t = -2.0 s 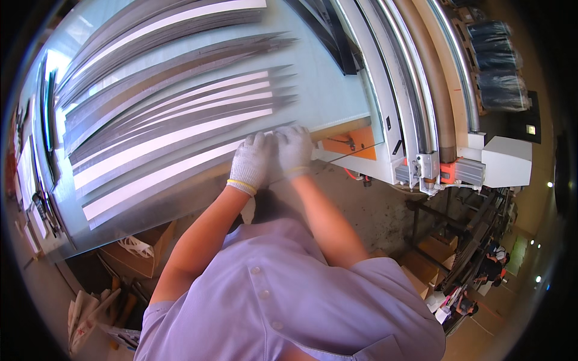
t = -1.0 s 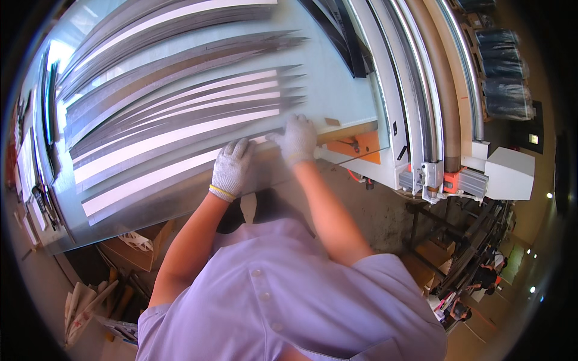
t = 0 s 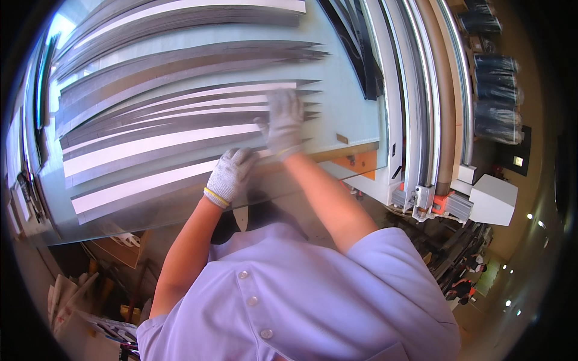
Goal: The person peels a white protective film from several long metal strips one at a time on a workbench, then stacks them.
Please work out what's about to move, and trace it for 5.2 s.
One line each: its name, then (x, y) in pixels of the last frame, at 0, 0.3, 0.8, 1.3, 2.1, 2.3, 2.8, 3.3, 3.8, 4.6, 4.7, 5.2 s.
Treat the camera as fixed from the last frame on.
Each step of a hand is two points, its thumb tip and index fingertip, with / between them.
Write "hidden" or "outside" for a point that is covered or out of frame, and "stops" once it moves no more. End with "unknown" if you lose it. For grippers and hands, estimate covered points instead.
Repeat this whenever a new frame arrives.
white protective film: (172, 176) (172, 176) (172, 176) (172, 176) (172, 176) (172, 176) (172, 176) (183, 166) stops
left hand: (250, 168)/(256, 155) (250, 168)/(257, 153) (250, 170)/(258, 154) (239, 167)/(244, 156) (240, 166)/(245, 157) (239, 163)/(243, 155) (277, 164)/(286, 147) (281, 163)/(289, 143) stops
right hand: (254, 119)/(271, 91) (271, 114)/(283, 90) (261, 118)/(273, 93) (278, 108)/(288, 87) (301, 103)/(313, 86) (337, 135)/(346, 124) (315, 183)/(316, 175) (300, 141)/(300, 138) stops

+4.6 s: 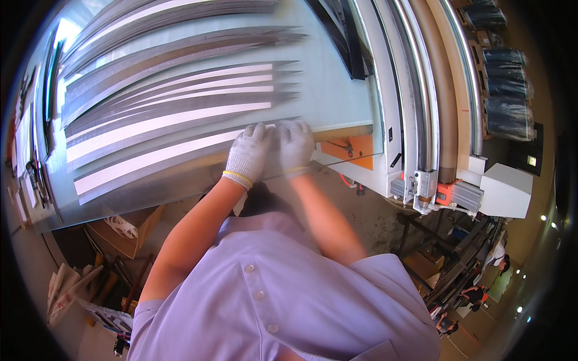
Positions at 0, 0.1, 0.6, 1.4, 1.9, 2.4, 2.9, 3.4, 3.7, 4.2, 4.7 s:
left hand: (264, 150)/(270, 127) (265, 149)/(271, 126) (265, 147)/(270, 128) (265, 148)/(270, 127) (264, 151)/(270, 127) (264, 145)/(269, 129) (263, 149)/(268, 131) (262, 151)/(266, 133) (250, 152)/(257, 133) stops
right hand: (283, 127)/(283, 123) (284, 128)/(285, 123) (282, 129)/(281, 124) (283, 132)/(281, 126) (283, 131)/(281, 125) (281, 129)/(281, 127) (291, 130)/(294, 117) (275, 130)/(277, 125) (272, 133)/(274, 128) (268, 132)/(274, 127) (269, 126)/(278, 125)

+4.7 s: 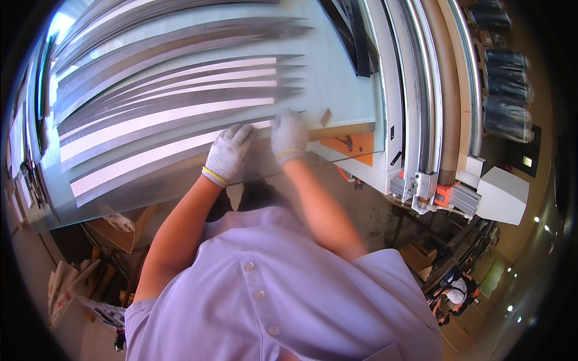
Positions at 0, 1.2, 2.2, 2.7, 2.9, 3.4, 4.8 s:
left hand: (247, 147)/(255, 130) (255, 142)/(266, 119) (251, 143)/(257, 124) (250, 144)/(253, 125) (249, 145)/(251, 126) (236, 142)/(242, 127) (235, 147)/(239, 134)
right hand: (270, 121)/(279, 120) (276, 119)/(282, 117) (267, 132)/(270, 131) (264, 136)/(265, 133) (262, 142)/(261, 136) (258, 155)/(256, 149) (270, 81)/(289, 58)

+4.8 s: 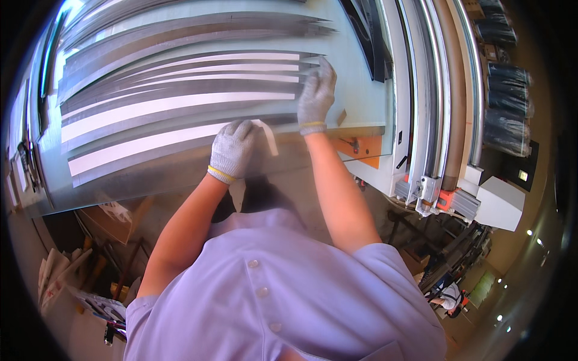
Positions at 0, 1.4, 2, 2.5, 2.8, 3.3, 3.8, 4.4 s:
left hand: (250, 140)/(256, 127) (244, 144)/(255, 127) (244, 147)/(249, 131) (244, 147)/(253, 130) (244, 146)/(252, 130) (244, 145)/(252, 129) (245, 145)/(250, 131) (236, 147)/(246, 129)
right hand: (294, 77)/(313, 57) (263, 138)/(273, 121) (257, 149)/(259, 145) (269, 121)/(284, 123) (273, 123)/(286, 120) (254, 120)/(271, 115) (264, 121)/(277, 119) (252, 142)/(262, 119)

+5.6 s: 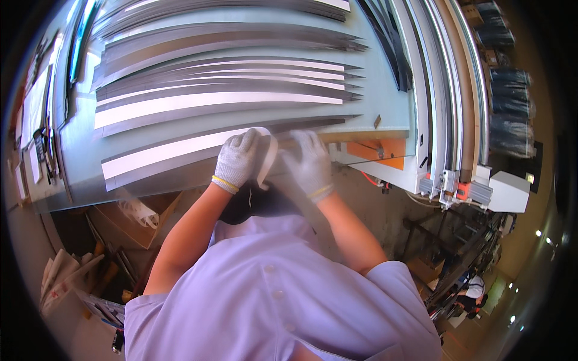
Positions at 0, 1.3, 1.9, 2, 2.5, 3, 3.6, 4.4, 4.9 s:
white protective film: (210, 140) (168, 161) (181, 146) (174, 155) (144, 210) (141, 215) (147, 182) (127, 158) (129, 159)
left hand: (252, 153)/(257, 135) (168, 167)/(167, 153) (173, 170)/(170, 154) (168, 170)/(164, 155) (128, 181)/(124, 170) (123, 181)/(117, 170) (120, 177)/(112, 168) stops
right hand: (279, 156)/(291, 139) (219, 261)/(218, 250) (173, 157)/(176, 153) (168, 167)/(169, 164) (144, 234)/(140, 232) (145, 226)/(141, 220) (112, 163)/(117, 155) (118, 169)/(115, 167) (115, 165)/(115, 162)

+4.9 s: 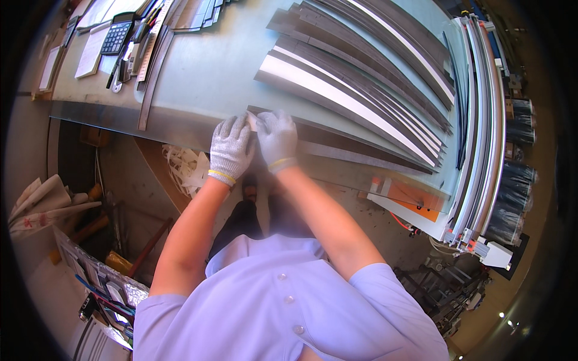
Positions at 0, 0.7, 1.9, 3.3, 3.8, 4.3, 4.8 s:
tapered dark metal strip: (336, 143) (336, 143) (336, 143) (341, 156) (338, 152) stops
white protective film: (253, 123) hidden (276, 157) (120, 218) (148, 206) (210, 227) (210, 227)
left hand: (251, 138)/(248, 123) (250, 140)/(251, 121) (250, 138)/(246, 121) (87, 207)/(84, 201) (101, 182)/(101, 172) (302, 165)/(301, 129) (231, 127)/(215, 96)
right hand: (258, 122)/(259, 119) (254, 117)/(257, 118) (254, 127)/(256, 122) (313, 138)/(318, 136) (366, 166)/(380, 159) (363, 169)/(378, 161) (361, 169)/(375, 160)

